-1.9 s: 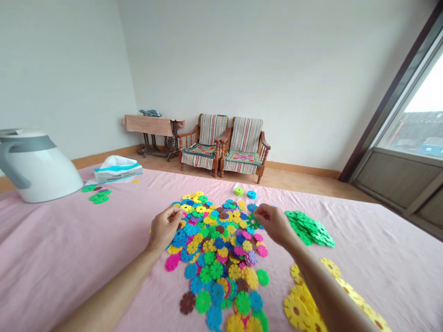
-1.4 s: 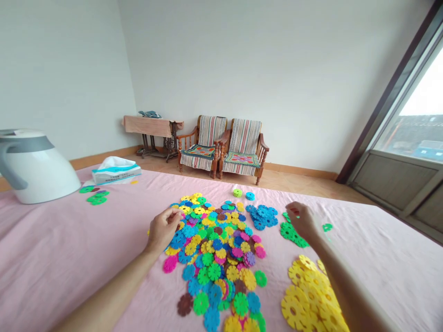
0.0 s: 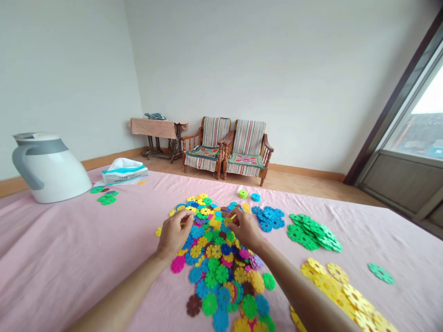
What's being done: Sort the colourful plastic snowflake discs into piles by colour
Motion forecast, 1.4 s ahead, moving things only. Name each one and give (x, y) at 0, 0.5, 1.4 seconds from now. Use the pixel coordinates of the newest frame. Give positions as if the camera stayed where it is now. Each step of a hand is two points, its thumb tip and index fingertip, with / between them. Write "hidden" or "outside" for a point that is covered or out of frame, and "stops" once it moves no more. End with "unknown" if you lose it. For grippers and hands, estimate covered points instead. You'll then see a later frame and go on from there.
yellow snowflake disc: (228, 221) (229, 239) hidden
left hand: (194, 216)/(196, 217) (218, 236)/(220, 229) (218, 262)/(222, 242)
right hand: (230, 225)/(228, 220) (230, 240)/(232, 237) (266, 267)/(264, 275)

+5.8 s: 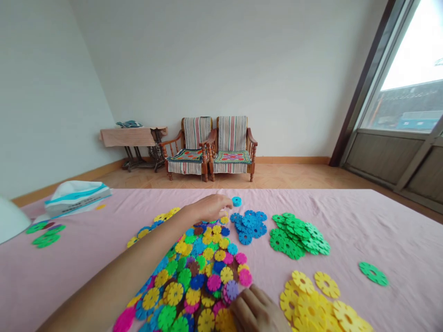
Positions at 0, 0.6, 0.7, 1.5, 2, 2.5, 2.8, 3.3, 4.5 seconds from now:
light blue snowflake disc: hidden hidden hidden (203, 247) (205, 311) (236, 234) (239, 201) (234, 200) (231, 205)
left hand: (224, 215)/(232, 213) (198, 257)/(201, 241) (198, 259)/(200, 241) (203, 243)/(203, 245) (219, 286)/(217, 273) (176, 293)/(181, 280) (175, 291)/(181, 283) (171, 290)/(177, 289) (163, 267)/(170, 266)
right hand: (237, 307)/(228, 307) (240, 310)/(226, 313) (240, 310)/(227, 313) (239, 313)/(228, 315) (214, 313)/(210, 276) (239, 241)/(237, 228) (239, 204)/(242, 197) (236, 204)/(237, 199) (171, 326)/(171, 304)

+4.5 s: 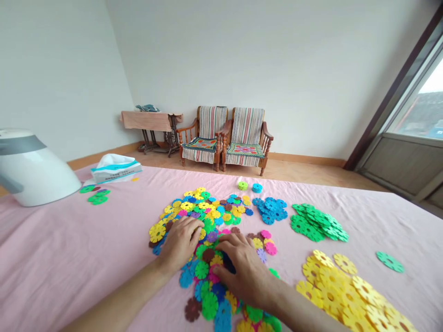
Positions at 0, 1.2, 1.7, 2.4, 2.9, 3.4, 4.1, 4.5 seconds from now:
green snowflake disc: hidden (213, 244) (231, 278) (322, 216) hidden hidden hidden hidden
green snowflake disc: hidden hidden hidden hidden hidden (209, 246) (235, 269) (324, 222)
left hand: (201, 228)/(205, 229) (214, 245)/(221, 228) (230, 276)/(233, 279) (213, 246)/(218, 245) (201, 253)/(201, 255) (205, 267)/(215, 252) (227, 276)/(232, 266) (211, 255)/(231, 243)
right hand: (216, 267)/(213, 254) (250, 264)/(238, 255) (240, 280)/(237, 281) (320, 216)/(317, 213) (301, 223)/(297, 222) (287, 230)/(282, 229) (243, 270)/(246, 282) (323, 217)/(323, 220)

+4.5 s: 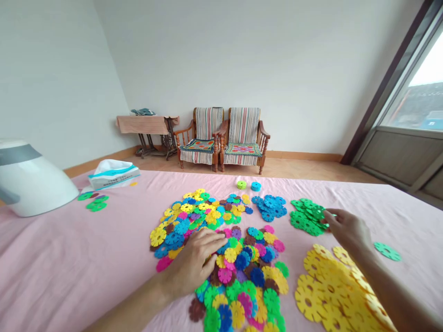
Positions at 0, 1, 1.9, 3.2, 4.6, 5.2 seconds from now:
blue snowflake disc: hidden hidden hidden hidden (243, 230) (255, 203)
left hand: (213, 255)/(232, 242) (212, 241)/(217, 238) (202, 234)/(204, 237) (203, 241)/(215, 242) (211, 238)/(214, 234) (198, 228)/(204, 228)
right hand: (321, 212)/(322, 214) (249, 236)/(251, 245) (246, 266)/(233, 249) (252, 264)/(240, 272) (249, 228)/(250, 235) (261, 211)/(256, 211)

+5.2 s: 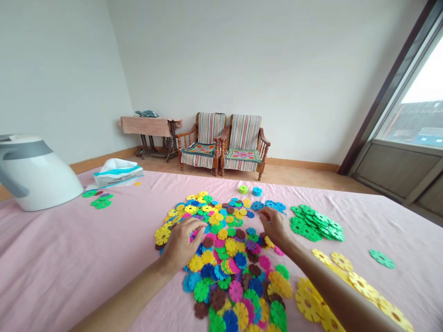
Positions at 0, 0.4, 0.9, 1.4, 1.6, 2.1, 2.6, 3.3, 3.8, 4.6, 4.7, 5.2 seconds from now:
blue snowflake disc: hidden hidden hidden hidden hidden (188, 259) (207, 246) (262, 225) hidden hidden hidden hidden
left hand: (203, 228)/(209, 228) (201, 227)/(207, 228) (200, 225)/(204, 225) (185, 227)/(198, 227) (186, 230)/(200, 228) (188, 270)/(197, 255) (202, 250)/(209, 244) (216, 227)/(219, 229) (212, 226)/(215, 229) (211, 226)/(214, 228) (210, 225)/(214, 227) (231, 252)/(240, 249)
right hand: (263, 215)/(258, 215) (242, 207)/(243, 201) (237, 205)/(237, 199) (249, 225)/(236, 223) (257, 245)/(245, 246) (262, 253)/(250, 253) (261, 253)/(249, 254) (266, 225)/(268, 233) (256, 234)/(252, 237) (242, 266)/(228, 264) (244, 268)/(230, 266) (257, 260)/(249, 262)

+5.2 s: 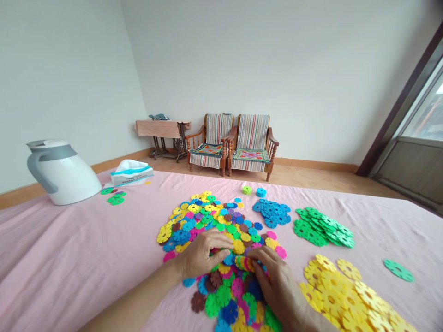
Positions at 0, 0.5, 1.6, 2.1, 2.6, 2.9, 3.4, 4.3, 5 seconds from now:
green snowflake disc: hidden hidden hidden (234, 244) (259, 243) (321, 220) (324, 224) hidden hidden
light green snowflake disc: hidden hidden hidden hidden hidden hidden (206, 260) (202, 270) (238, 257)
left hand: (229, 251)/(237, 249) (224, 243)/(225, 230) (228, 252)/(235, 239) (230, 246)/(235, 245) (226, 239)/(230, 234) (223, 243)/(220, 246) (207, 262)/(213, 255) (197, 281)/(201, 264) (233, 257)/(233, 260)
right hand: (253, 261)/(247, 263) (254, 261)/(246, 263) (254, 262)/(247, 265) (254, 260)/(246, 261) (264, 247)/(260, 248) (324, 220)/(324, 219) (330, 221)/(328, 221) (281, 234)/(277, 234) (250, 265)/(244, 264)

